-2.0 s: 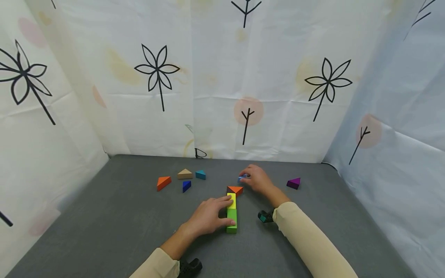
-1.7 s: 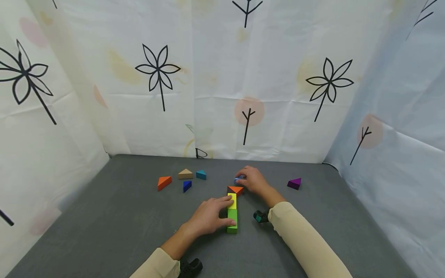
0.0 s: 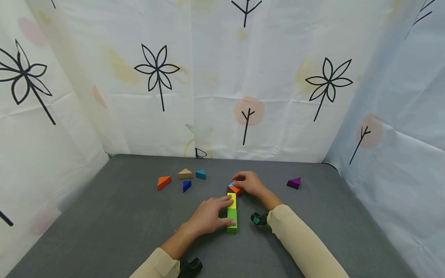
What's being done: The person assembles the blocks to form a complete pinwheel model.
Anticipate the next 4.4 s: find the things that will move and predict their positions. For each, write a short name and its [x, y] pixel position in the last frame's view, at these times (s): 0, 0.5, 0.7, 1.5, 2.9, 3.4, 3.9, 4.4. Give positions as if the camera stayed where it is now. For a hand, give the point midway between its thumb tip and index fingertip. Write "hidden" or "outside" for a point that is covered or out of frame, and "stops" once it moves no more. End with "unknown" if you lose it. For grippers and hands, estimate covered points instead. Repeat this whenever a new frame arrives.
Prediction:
purple triangular block: [294, 183] [294, 183] [294, 183] hidden [294, 183] [289, 181] [280, 173] [268, 167]
right hand: [232, 182] [237, 177] [242, 174] [274, 168] [294, 183] [289, 181] [280, 173] [268, 167]

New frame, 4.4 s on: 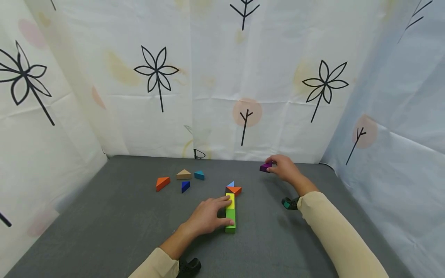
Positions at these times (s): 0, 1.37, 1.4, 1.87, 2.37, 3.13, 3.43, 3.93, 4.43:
purple triangular block: [266, 167] [235, 173] [235, 173] [234, 176] [234, 176] [230, 179] stops
right hand: [266, 167] [235, 173] [234, 173] [236, 172] [237, 174] [231, 177] stops

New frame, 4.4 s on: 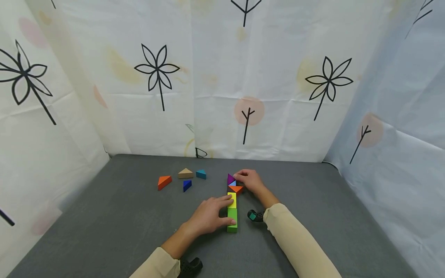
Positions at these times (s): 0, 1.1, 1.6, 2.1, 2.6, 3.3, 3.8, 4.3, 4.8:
right hand: [233, 177] [233, 180] [233, 180] [238, 179] [240, 192] [232, 206] [231, 210] stops

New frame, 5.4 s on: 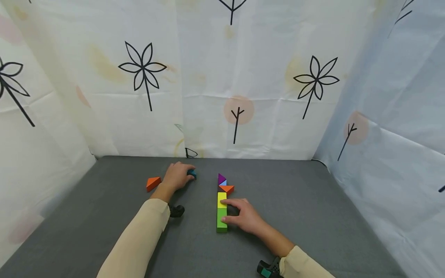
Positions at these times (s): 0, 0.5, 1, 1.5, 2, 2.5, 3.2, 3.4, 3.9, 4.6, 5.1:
teal triangular block: [193, 174] [196, 174] [205, 176] [211, 181] [214, 183] stops
left hand: [193, 174] [195, 173] [204, 176] [211, 181] [211, 182] [213, 182] [210, 179] [204, 175] [190, 167] [177, 172] [179, 169]

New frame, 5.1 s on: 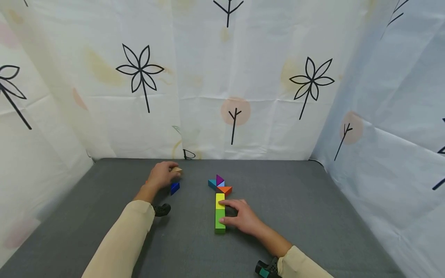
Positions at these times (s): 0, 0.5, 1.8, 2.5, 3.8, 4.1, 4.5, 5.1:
natural wood triangular block: [176, 171] [185, 170] [203, 187] [206, 186] stops
left hand: [177, 170] [186, 168] [205, 185] [206, 183] [208, 183] [208, 182] [199, 179] [180, 181]

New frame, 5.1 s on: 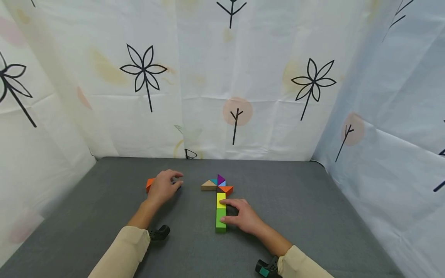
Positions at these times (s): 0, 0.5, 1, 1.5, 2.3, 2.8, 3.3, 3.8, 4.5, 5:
dark blue triangular block: [176, 185] [176, 185] [178, 182] [189, 184] [204, 189] [210, 192] [211, 193] [213, 191] stops
left hand: [181, 180] [175, 186] [177, 185] [188, 187] [205, 192] [210, 195] [208, 195] [211, 194] [212, 193] [208, 190]

